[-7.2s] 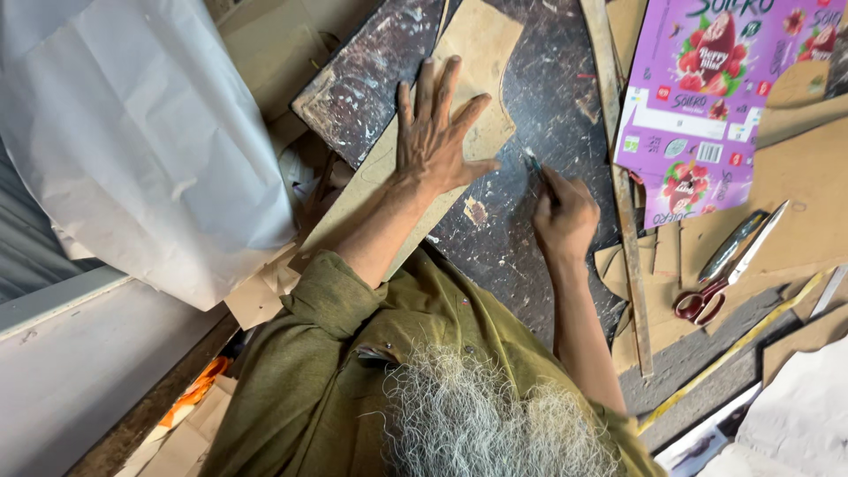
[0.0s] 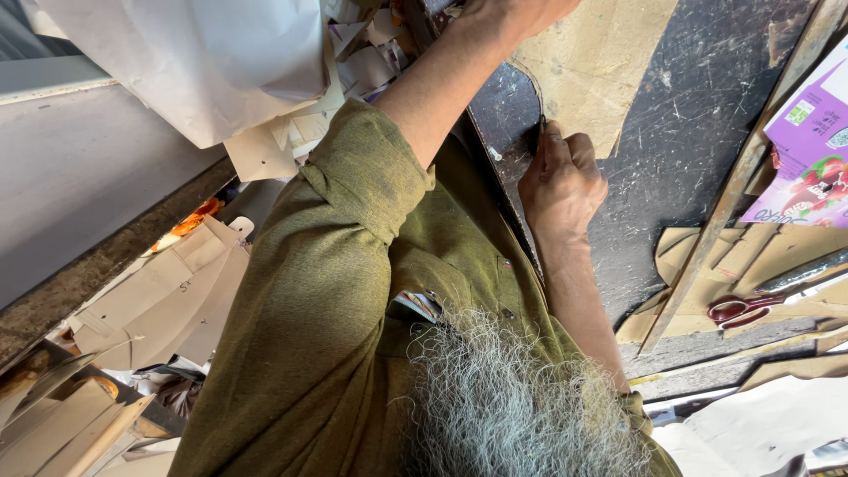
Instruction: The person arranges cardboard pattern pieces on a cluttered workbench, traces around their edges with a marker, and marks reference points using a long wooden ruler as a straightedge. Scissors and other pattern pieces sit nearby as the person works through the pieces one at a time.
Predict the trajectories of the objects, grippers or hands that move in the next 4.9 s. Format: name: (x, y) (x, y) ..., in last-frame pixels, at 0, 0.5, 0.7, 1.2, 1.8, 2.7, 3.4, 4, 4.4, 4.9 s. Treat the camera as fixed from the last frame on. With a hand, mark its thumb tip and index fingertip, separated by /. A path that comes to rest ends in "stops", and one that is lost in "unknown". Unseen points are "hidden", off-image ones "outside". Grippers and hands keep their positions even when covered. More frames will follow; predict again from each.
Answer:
teal craft knife: (542, 126) (539, 142) (540, 166) (710, 176) (710, 176) (710, 176) (710, 176) (700, 121) (531, 101) (520, 94)
right hand: (547, 132)/(547, 131) (542, 152)/(543, 144) (541, 181)/(540, 173) (564, 115)/(664, 81) (631, 169)/(642, 132) (679, 230)/(694, 176) (667, 214)/(677, 162) (691, 146)/(707, 132) (556, 127)/(541, 97) (554, 114)/(528, 85)

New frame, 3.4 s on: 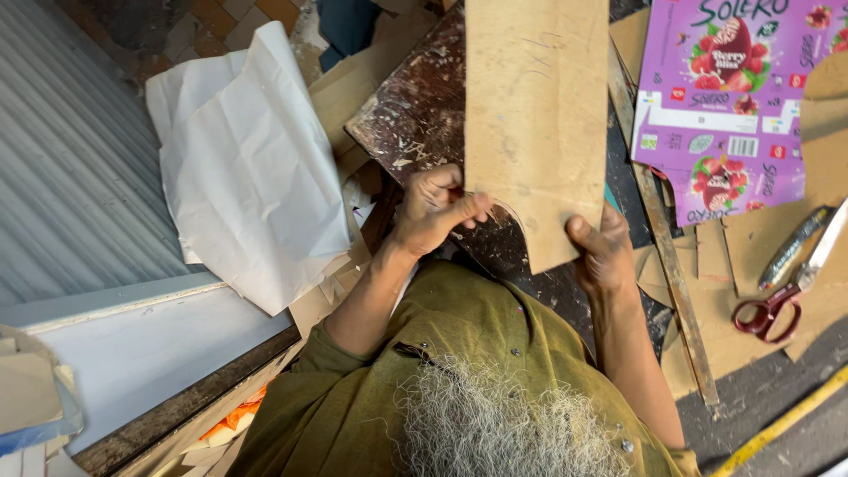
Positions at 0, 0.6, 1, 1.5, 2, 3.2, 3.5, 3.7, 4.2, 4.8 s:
long tan cardboard pattern piece: (535, 80) (488, 116) (494, 118) (497, 131) (496, 125) (499, 108) (503, 117) (507, 123) (508, 119) (486, 97)
teal craft knife: (611, 199) (605, 176) (466, 196) (467, 200) (486, 202) (502, 194) (497, 197) (494, 199) (520, 202) (625, 195)
left hand: (479, 195)/(478, 198) (451, 172)/(443, 140) (465, 183)/(459, 123) (467, 187)/(463, 125) (466, 183)/(463, 124) (476, 155)/(470, 120) (500, 149)/(484, 100) (500, 154)/(485, 105) (498, 152)/(486, 108) (480, 209)/(481, 189)
right hand: (570, 221)/(565, 191) (608, 193)/(614, 180) (490, 206)/(469, 191) (493, 204)/(466, 191) (503, 209)/(483, 195) (513, 194)/(502, 187) (506, 194)/(494, 188) (507, 196)/(485, 190) (537, 197)/(515, 191) (549, 227)/(591, 183)

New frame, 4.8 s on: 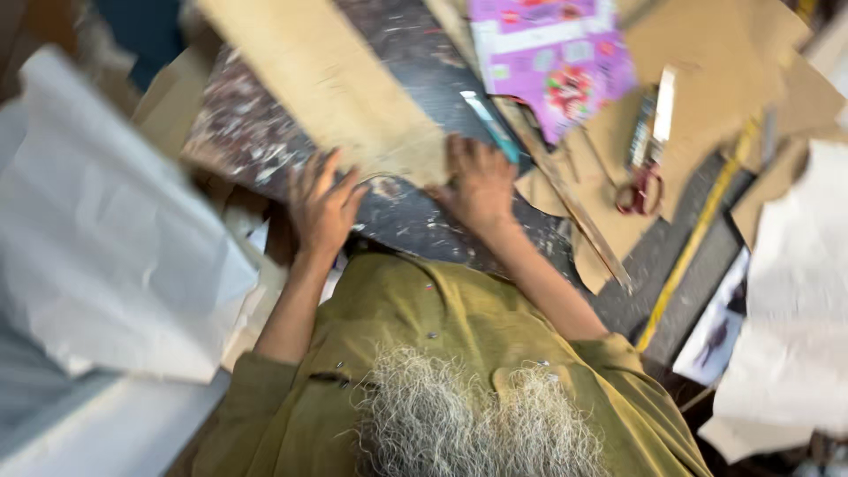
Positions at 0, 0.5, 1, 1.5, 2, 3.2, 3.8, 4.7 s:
long tan cardboard pattern piece: (318, 73) (342, 85) (351, 86) (347, 73) (330, 72) (334, 84) (337, 84) (360, 89)
purple Solero carton sheet: (550, 33) (550, 33) (550, 33) (550, 33) (550, 33) (547, 29) (656, 6) (642, 26)
left hand: (364, 191)/(356, 171) (339, 179)/(332, 182) (354, 188)/(356, 193) (344, 194)/(345, 197) (335, 188)/(331, 188) (325, 187)/(333, 187) (347, 188)/(347, 191) (381, 193)/(361, 170)
right hand: (436, 184)/(456, 129) (444, 186)/(441, 181) (457, 182)/(452, 180) (446, 188)/(442, 187) (560, 165)/(598, 130) (543, 134)/(590, 63) (682, 48)/(701, 0) (500, 148)/(501, 124)

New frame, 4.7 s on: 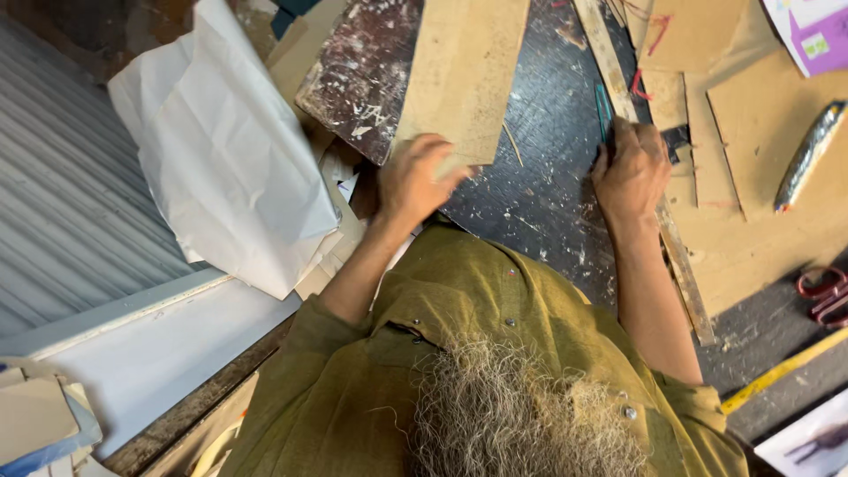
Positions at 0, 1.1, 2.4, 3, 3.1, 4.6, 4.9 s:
long tan cardboard pattern piece: (466, 60) (440, 59) (431, 155) stops
teal craft knife: (604, 113) (604, 130) stops
red-handled scissors: (828, 291) outside (550, 183) (545, 179) (545, 179) (540, 161) (547, 166)
left hand: (463, 171)/(449, 144) (466, 60)/(479, 62) (505, 156)/(519, 127) (508, 155)/(523, 129) (508, 156)/(523, 128) (504, 183)/(508, 176) (508, 174)/(510, 171)
right hand: (609, 147)/(617, 119) (826, 298)/(843, 305) (562, 203)/(549, 235) (548, 207)/(547, 232) (546, 208)/(546, 234) (516, 190)/(506, 192) (523, 194)/(517, 189)

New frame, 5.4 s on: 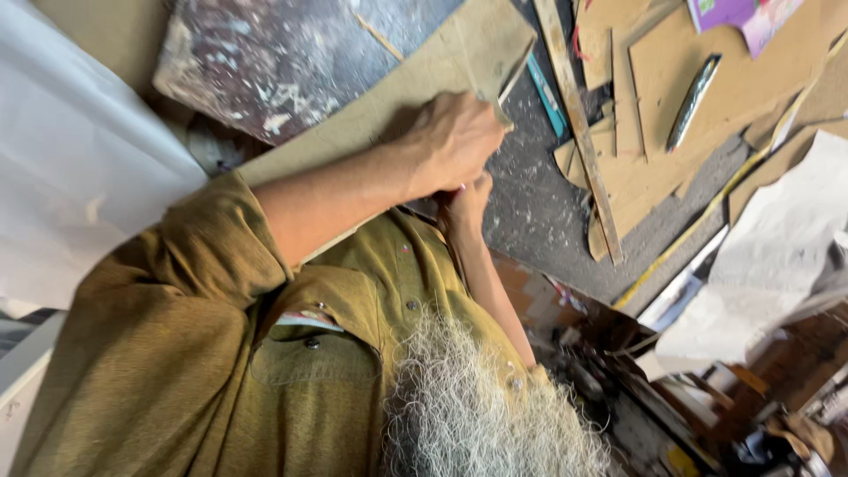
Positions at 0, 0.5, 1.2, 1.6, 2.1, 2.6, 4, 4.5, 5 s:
long tan cardboard pattern piece: (371, 133) (369, 123) (348, 114) (345, 114) (376, 128) outside (495, 258) (488, 276) (521, 256)
red-handled scissors: (501, 106) (497, 129) (520, 186) (604, 224) (604, 216) (612, 220) (590, 259) (567, 255) (571, 273)
left hand: (465, 154)/(463, 141) (458, 140)/(454, 141) (443, 163)/(433, 108) (481, 141)/(479, 122) (464, 90)/(456, 9) outside (606, 171)/(629, 133) (599, 185)/(613, 153) (604, 205)/(624, 176)
right hand: (456, 161)/(446, 167) (472, 161)/(459, 170) (505, 205)/(492, 210) (575, 233)/(569, 237) (575, 233)/(571, 239) (584, 230)/(572, 235) (582, 265)/(564, 236) (567, 249)/(557, 218) (583, 285)/(550, 249)

